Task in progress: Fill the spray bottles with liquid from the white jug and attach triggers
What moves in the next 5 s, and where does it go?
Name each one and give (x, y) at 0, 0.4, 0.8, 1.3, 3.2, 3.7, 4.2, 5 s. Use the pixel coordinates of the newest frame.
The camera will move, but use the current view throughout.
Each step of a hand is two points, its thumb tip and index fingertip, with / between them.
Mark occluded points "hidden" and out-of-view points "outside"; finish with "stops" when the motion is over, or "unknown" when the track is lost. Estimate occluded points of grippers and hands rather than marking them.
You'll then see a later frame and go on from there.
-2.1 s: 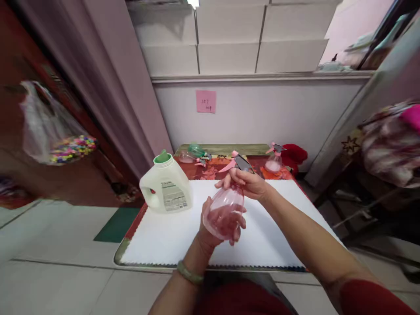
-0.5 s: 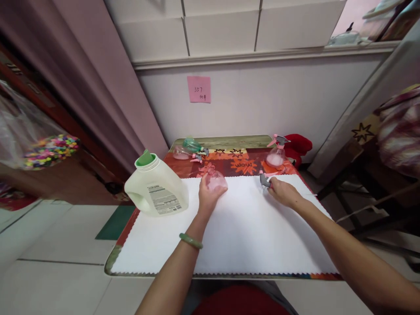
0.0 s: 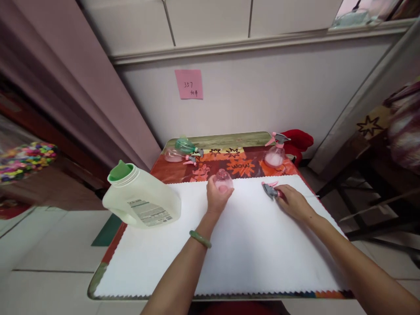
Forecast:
grey and pink spray trigger: (272, 191) (262, 194) stops
left hand: (232, 188)/(216, 175) (230, 191)/(207, 175) (174, 224)/(148, 216) (101, 250)/(76, 256) (107, 212)/(99, 208) unknown
right hand: (278, 197)/(273, 190) (268, 199)/(265, 190) (227, 204)/(228, 187) (125, 209)/(142, 179) (188, 182)/(188, 177) (193, 180)/(192, 175) (195, 179)/(191, 175) (196, 178)/(191, 176)

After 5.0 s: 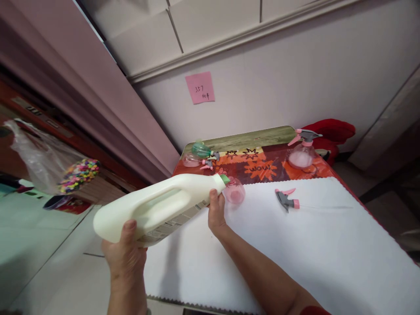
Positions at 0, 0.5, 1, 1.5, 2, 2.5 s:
white jug with green spout: (162, 207) (161, 208) (159, 208) (158, 209) (156, 211) (154, 211)

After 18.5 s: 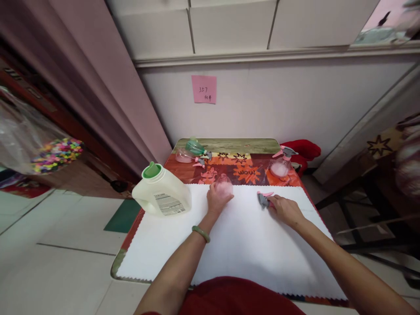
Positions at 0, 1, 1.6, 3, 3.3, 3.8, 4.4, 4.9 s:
grey and pink spray trigger: (265, 200) (230, 145) (230, 159) (248, 163) (244, 169) (247, 164) (242, 164) (236, 163)
right hand: (272, 205)/(267, 200) (234, 155)/(231, 150) (235, 161)/(230, 173) (243, 167)/(237, 180) (239, 175)/(233, 186) (243, 168)/(236, 177) (239, 170)/(230, 181) (218, 204)/(226, 173)

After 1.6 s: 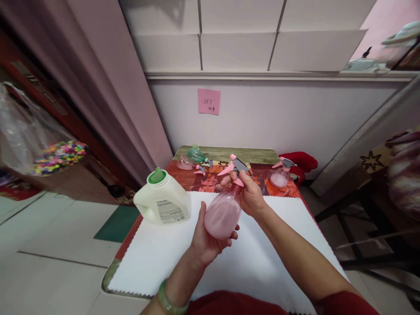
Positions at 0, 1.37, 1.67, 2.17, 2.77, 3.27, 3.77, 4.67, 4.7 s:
translucent pink spray bottle: (222, 214) (223, 215) (224, 212) (224, 212) (224, 209) (225, 206) (277, 190) (285, 192) (285, 192)
grey and pink spray trigger: (237, 167) (255, 171) (251, 177) (253, 172) (248, 172) (241, 171) (290, 167) stops
left hand: (204, 201)/(234, 213) (193, 237)/(195, 197) (204, 203)/(232, 224) (225, 222)/(216, 215) (212, 206)/(224, 206) (225, 216)/(219, 198) (233, 226)/(226, 222) (216, 188)/(214, 186) (214, 184)/(211, 183)
right hand: (240, 169)/(234, 181) (249, 175)/(242, 188) (244, 183)/(238, 193) (248, 176)/(241, 185) (243, 177)/(234, 188) (223, 211)/(229, 181) (270, 193)/(282, 190) (250, 208)/(249, 215) (248, 209)/(248, 216)

